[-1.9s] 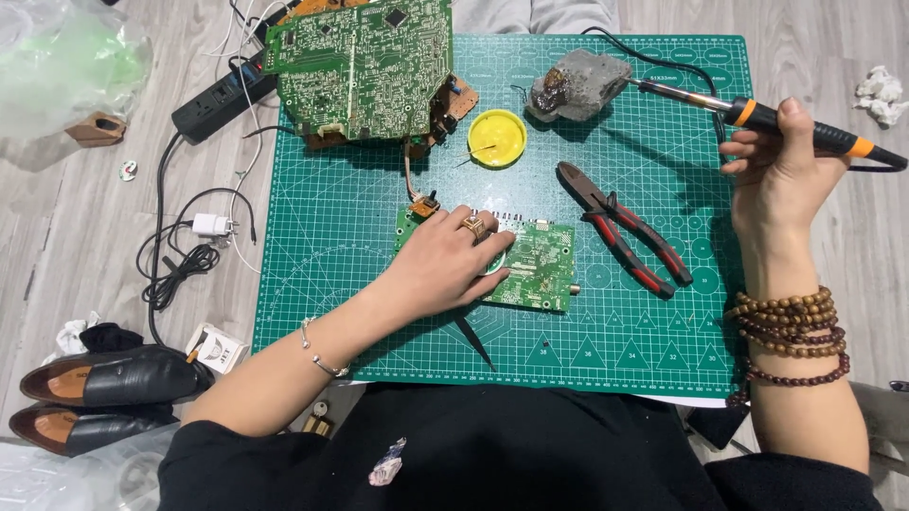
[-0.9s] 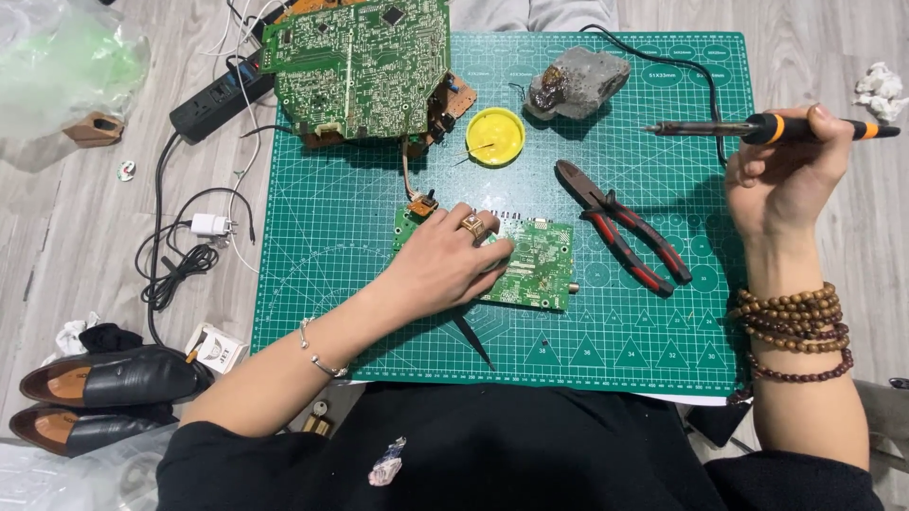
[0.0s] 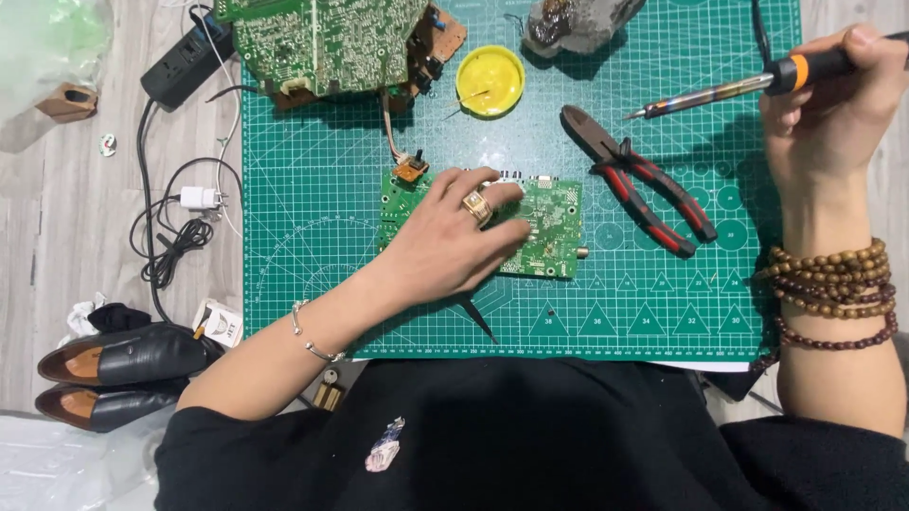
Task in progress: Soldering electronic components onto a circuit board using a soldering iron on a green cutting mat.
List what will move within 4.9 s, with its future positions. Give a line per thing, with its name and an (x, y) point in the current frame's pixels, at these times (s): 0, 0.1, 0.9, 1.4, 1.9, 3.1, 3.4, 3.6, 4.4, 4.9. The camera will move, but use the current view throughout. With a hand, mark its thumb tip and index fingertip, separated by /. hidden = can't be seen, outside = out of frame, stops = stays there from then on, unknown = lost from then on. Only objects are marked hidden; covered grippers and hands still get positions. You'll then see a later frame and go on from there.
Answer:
black and orange soldering iron: (795, 72) (789, 76) (746, 113) (679, 175) (684, 177) (668, 186) (670, 187) stops
left hand: (517, 239)/(518, 224) (523, 252)/(527, 235) (521, 261)/(539, 240) (523, 258)/(525, 242) (491, 234)/(491, 221) (516, 260)/(524, 243) stops
right hand: (867, 37)/(810, 59) (858, 44)/(806, 65) (799, 87)/(754, 103) (715, 122)/(693, 144) (721, 130)/(686, 151) (697, 138)/(672, 158) (701, 140)/(674, 160) (698, 141)/(674, 164) (702, 149)/(677, 170) (707, 145)/(682, 167)

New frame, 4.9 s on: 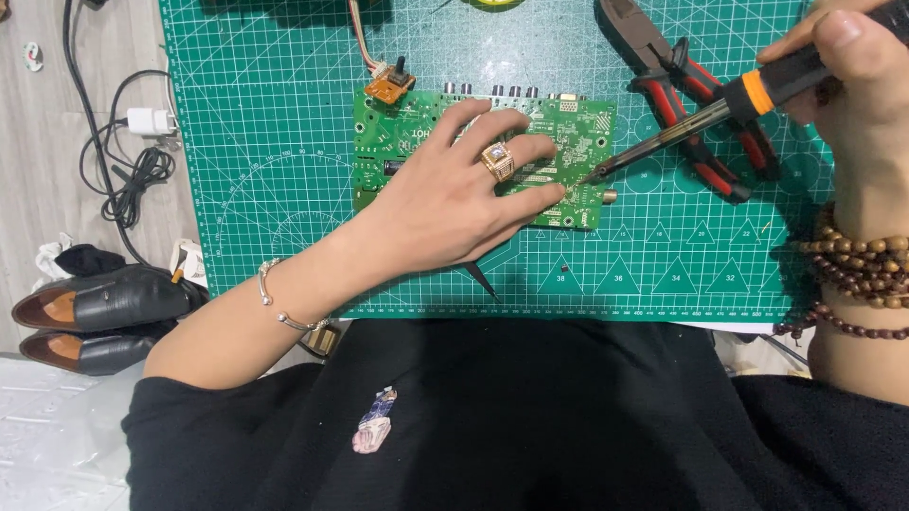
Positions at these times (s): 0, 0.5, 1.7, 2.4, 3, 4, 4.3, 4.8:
black and orange soldering iron: (757, 92) (759, 92) (806, 51) (804, 72) (791, 90) outside outside outside
small rectangular green circuit board: (483, 160) (483, 160) (484, 161) (490, 160) (476, 170) (477, 182) (488, 162) (486, 151)
left hand: (537, 203)/(553, 180) (539, 198)/(554, 171) (531, 205)/(546, 168) (503, 180)/(506, 169) (538, 190)/(535, 178) (541, 204)/(535, 189) (534, 196)/(545, 175) (522, 176)/(541, 161)
right hand: (829, 23)/(775, 56) (836, 22)/(772, 55) (893, 14)/(840, 9) (889, 25)/(816, 35) (895, 15)/(818, 41) outside outside outside

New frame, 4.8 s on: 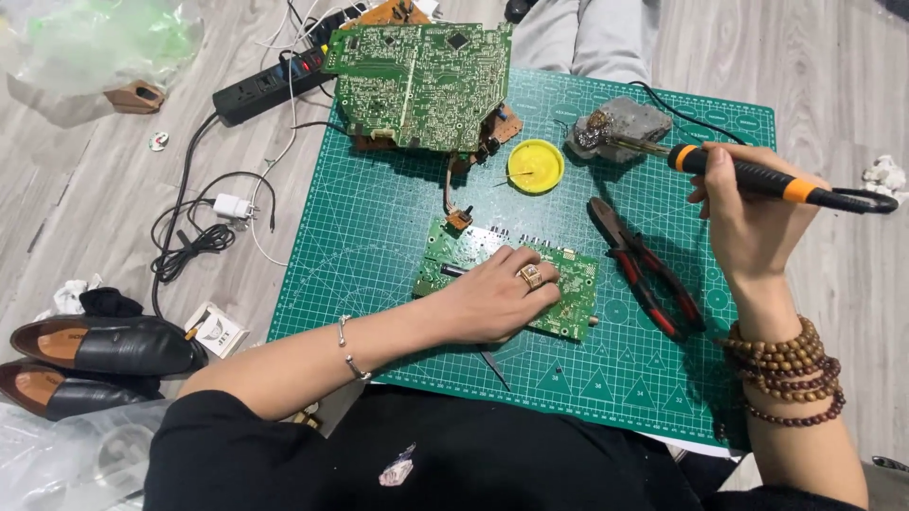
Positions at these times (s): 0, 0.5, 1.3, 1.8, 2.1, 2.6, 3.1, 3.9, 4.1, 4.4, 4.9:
black and orange soldering iron: (687, 159) (757, 175) (787, 185) (816, 188) (768, 287) (697, 320) (682, 323) (677, 327) stops
small rectangular green circuit board: (507, 280) (507, 291) (515, 301) (526, 287) (531, 289) (527, 281) stops
left hand: (529, 302)/(545, 293) (534, 298)/(551, 280) (554, 305)/(547, 286) (541, 305)/(557, 278) (558, 298)/(559, 289) (563, 303)/(569, 292) stops
right hand: (712, 153)/(708, 149) (810, 173)/(788, 170) (834, 188)/(801, 180) (847, 211)/(823, 184) (815, 281)/(778, 273) (743, 299)/(715, 304) (726, 300)/(701, 310) (720, 304)/(698, 312) stops

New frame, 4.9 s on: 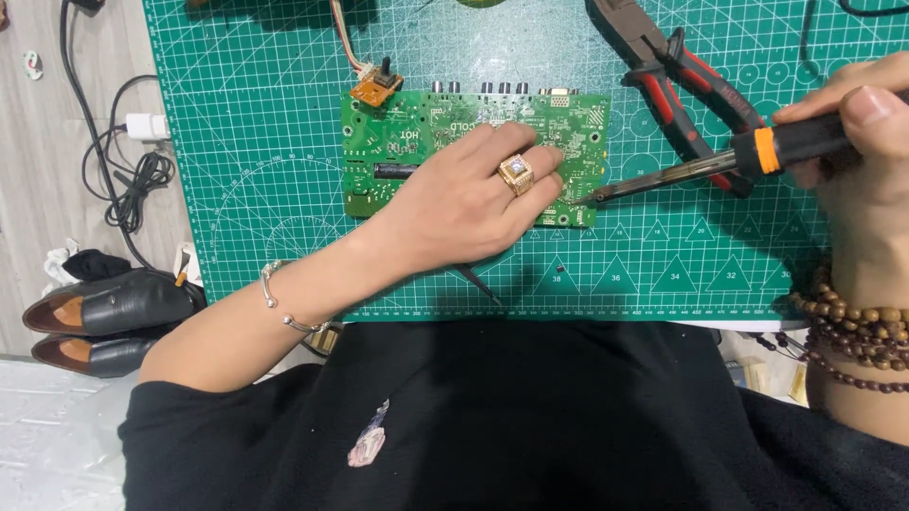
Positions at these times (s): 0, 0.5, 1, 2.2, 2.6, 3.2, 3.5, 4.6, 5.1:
black and orange soldering iron: (767, 150) (776, 150) (768, 149) (774, 153) (782, 162) (792, 222) (797, 215) (792, 142) (776, 165)
small rectangular green circuit board: (474, 158) (475, 158) (474, 158) (477, 159) (477, 168) (476, 155) (481, 154) (453, 123) (447, 120)
left hand: (545, 178)/(548, 169) (545, 178)/(547, 173) (547, 182)/(546, 176) (549, 181)/(553, 173) (544, 190)/(544, 176) (497, 151)/(486, 129) (516, 227)/(523, 113) (525, 191)/(473, 63) (517, 189)/(480, 75)
right hand: (866, 94)/(809, 110) (877, 90)/(805, 119) (861, 88)/(794, 118) (871, 94)/(803, 123) (879, 114)/(825, 130) (872, 215)/(826, 199) (885, 203)/(835, 184) (876, 133)/(822, 125) (826, 182)/(815, 145)

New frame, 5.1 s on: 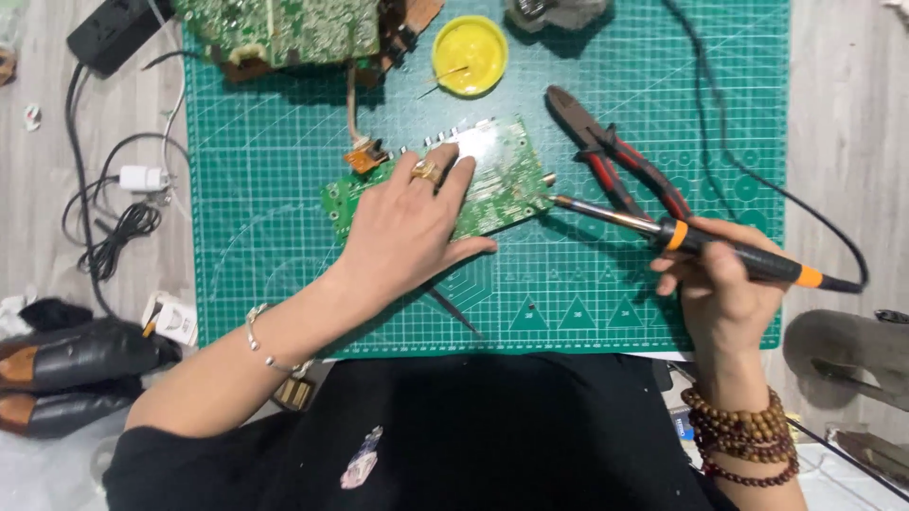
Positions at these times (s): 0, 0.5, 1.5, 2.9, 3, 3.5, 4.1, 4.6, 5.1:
black and orange soldering iron: (679, 236) (697, 223) (677, 227) (682, 227) (683, 226) (680, 225) (679, 221) (705, 211) (709, 213)
round white solder spool: hidden hidden hidden hidden hidden hidden (436, 222) (432, 206) (428, 189)
left hand: (490, 246)/(466, 157) (493, 246)/(463, 158) (488, 249)/(459, 159) (488, 249)/(462, 166) (487, 251)/(465, 166) (488, 252)/(467, 169) (476, 229)/(451, 168) (462, 204)/(455, 192) (426, 311)/(445, 285)
right hand: (712, 249)/(702, 223) (726, 225)/(734, 221) (713, 224)/(691, 213) (717, 226)/(700, 212) (718, 220)/(696, 212) (715, 221)/(696, 213) (713, 214)/(694, 209) (743, 207)/(721, 201) (751, 209)/(724, 196)

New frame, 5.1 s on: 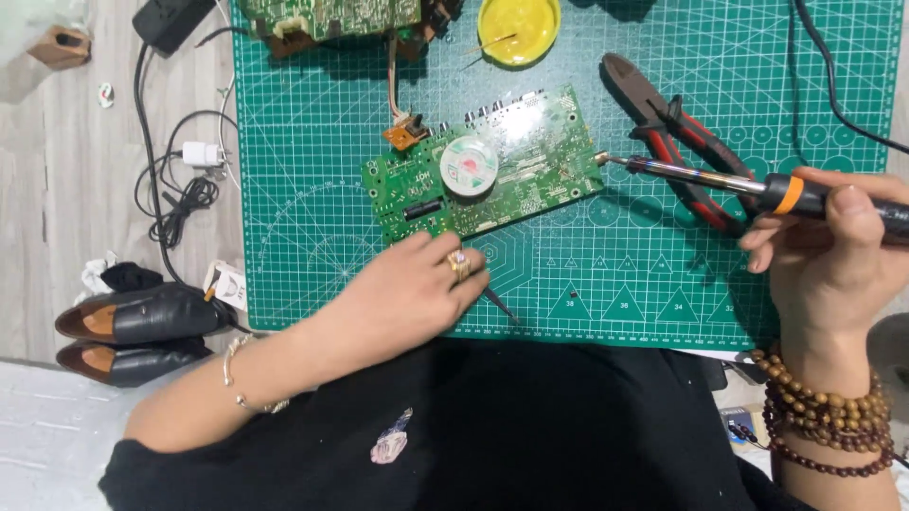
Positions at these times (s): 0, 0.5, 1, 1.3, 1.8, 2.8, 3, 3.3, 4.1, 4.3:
black and orange soldering iron: (790, 194) (785, 194) (750, 204) (749, 203) (744, 205) stops
black tweezers: (491, 297) (515, 245) (541, 186) stops
left hand: (462, 292)/(481, 265) (485, 293)/(503, 274) (516, 203)/(525, 174) (514, 214)/(523, 178) (511, 211)/(518, 179) (512, 214)/(517, 181) stops
right hand: (846, 191)/(811, 174) (841, 187)/(806, 172) (797, 195)/(770, 191) (794, 193)/(765, 185) (786, 192)/(760, 185) (780, 195)/(753, 181) stops

